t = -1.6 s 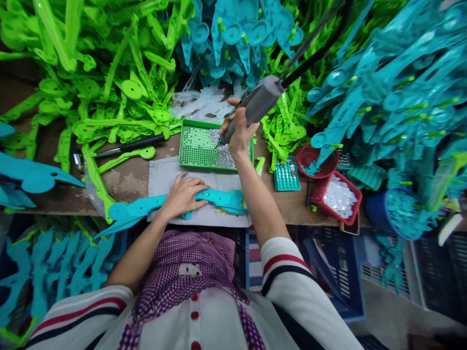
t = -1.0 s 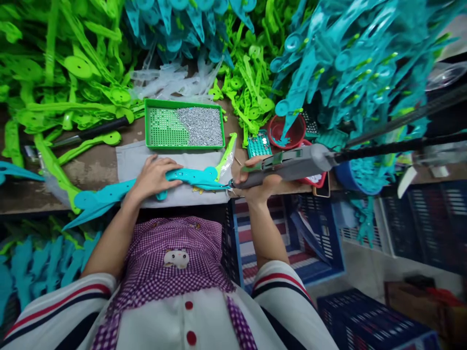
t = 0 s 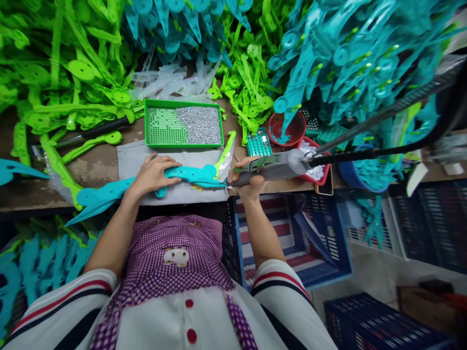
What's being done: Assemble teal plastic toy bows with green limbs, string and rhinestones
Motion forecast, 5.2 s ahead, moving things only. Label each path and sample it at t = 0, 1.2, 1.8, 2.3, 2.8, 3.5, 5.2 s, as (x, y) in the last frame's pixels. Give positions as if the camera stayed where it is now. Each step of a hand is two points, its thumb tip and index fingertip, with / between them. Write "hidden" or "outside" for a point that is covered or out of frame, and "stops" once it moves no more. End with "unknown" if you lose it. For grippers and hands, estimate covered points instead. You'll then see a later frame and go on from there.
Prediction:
grey corded electric screwdriver: (269, 169) (295, 178) (276, 175) (262, 165) (286, 160) (202, 84) (144, 94)
left hand: (180, 177)/(182, 166) (217, 187)/(218, 184) (216, 186)/(217, 183) (216, 188)/(220, 179) (221, 190)/(224, 174) (209, 134)/(208, 127) (173, 147)/(160, 141)
right hand: (259, 180)/(233, 165) (263, 182)/(234, 160) (248, 177)/(230, 164) (234, 173)/(222, 166) (249, 160)/(225, 153) (223, 180)/(227, 192) (318, 158)/(316, 152)

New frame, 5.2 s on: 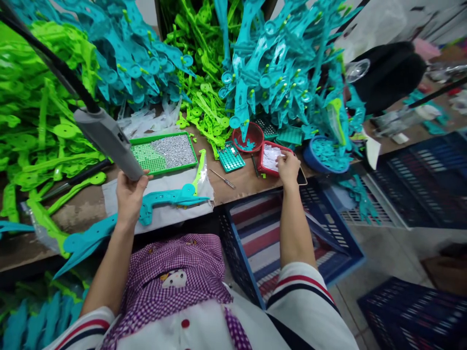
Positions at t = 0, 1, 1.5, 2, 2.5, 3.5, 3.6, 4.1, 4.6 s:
teal toy bow with green limbs: (146, 206) (137, 210) (141, 208) (138, 216) (121, 225) (150, 209) (153, 201) (144, 197) (146, 198)
grey corded electric screwdriver: (111, 143) (65, 137) stops
left hand: (147, 175)/(137, 172) (55, 249)/(30, 243) (62, 245)/(59, 243) (57, 270)/(57, 262) (48, 264)/(60, 255) (22, 254)/(39, 243) (36, 237)/(49, 228) (203, 192)/(198, 187) (209, 194)/(202, 189)
right hand: (279, 156)/(277, 152) (168, 193)/(171, 195) (169, 193)/(168, 196) (93, 255)/(99, 256) (95, 251)/(100, 261) unknown

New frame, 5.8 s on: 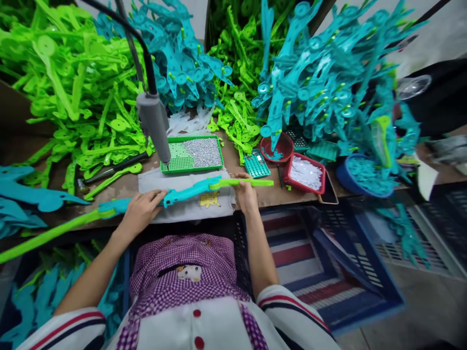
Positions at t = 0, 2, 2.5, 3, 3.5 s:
teal toy bow with green limbs: (169, 197) hidden (176, 204) stops
small hammer with black handle: (113, 169) (184, 208) (233, 206) (232, 207) (272, 213)
right hand: (239, 183)/(241, 179) (183, 211)/(180, 209) (230, 203)/(231, 209) (233, 204)/(232, 208) (271, 206)/(265, 211)

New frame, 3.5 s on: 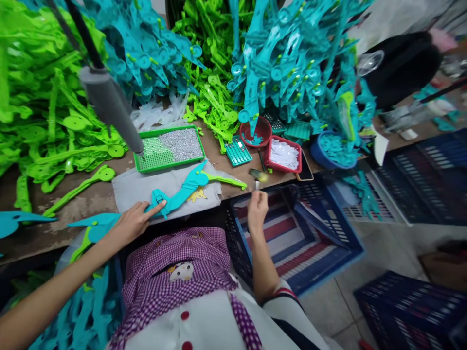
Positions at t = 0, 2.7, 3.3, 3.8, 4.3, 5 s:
small hammer with black handle: (258, 194) hidden hidden hidden (246, 193) (175, 230)

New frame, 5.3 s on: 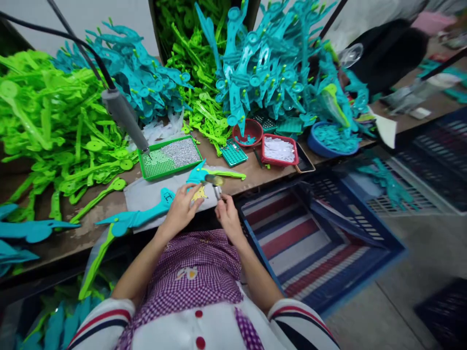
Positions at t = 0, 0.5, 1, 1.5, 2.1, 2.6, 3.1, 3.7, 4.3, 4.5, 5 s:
teal toy bow with green limbs: (166, 200) (166, 201) (168, 202) (180, 189) (186, 185) (185, 186) (186, 185) (180, 183) (181, 182) (177, 185) (178, 186)
small hammer with black handle: (220, 199) (223, 188) (244, 191) (206, 192) (163, 211) (144, 225) (124, 189) (116, 191) stops
left hand: (202, 195)/(202, 184) (193, 192)/(197, 181) (194, 191)/(199, 181) (168, 204)/(169, 193) (102, 248)/(106, 255) (104, 249)/(109, 253) (102, 251)/(99, 248) (44, 235)/(50, 242) (66, 219)/(75, 224) (68, 225)/(74, 235) (55, 240)/(71, 242)
right hand: (213, 199)/(209, 198) (221, 184)/(222, 189) (238, 182)/(238, 194) (201, 193)/(202, 203) (154, 213)/(163, 215) (129, 230)/(142, 226) (92, 193)/(104, 192) (139, 212)/(148, 203) (142, 210)/(149, 198) (156, 203)/(157, 196) (198, 178)/(196, 170)

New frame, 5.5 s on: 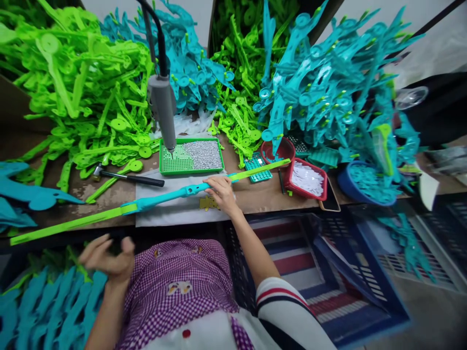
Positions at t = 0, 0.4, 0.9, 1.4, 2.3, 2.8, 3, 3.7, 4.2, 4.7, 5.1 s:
teal toy bow with green limbs: (191, 190) (184, 183) (165, 189) (169, 194) (177, 195) (175, 194) (176, 195) (175, 196) (177, 209) (197, 259) (89, 335)
left hand: (131, 232)/(118, 231) (169, 192)/(166, 179) (150, 201)/(154, 199) (145, 203)/(150, 203) (101, 214)/(100, 204) (69, 210)/(71, 202) (74, 209)/(69, 197) (79, 205)/(66, 205) (80, 227)/(58, 213) (154, 269)/(167, 246) outside
right hand: (205, 188)/(200, 182) (208, 180)/(204, 170) (223, 181)/(215, 171) (224, 183)/(219, 168) (229, 189)/(227, 175) (246, 185)/(245, 172) (250, 185)/(246, 178) (175, 204)/(172, 190) (176, 218)/(168, 211) (206, 281)/(187, 291) (145, 339)/outside

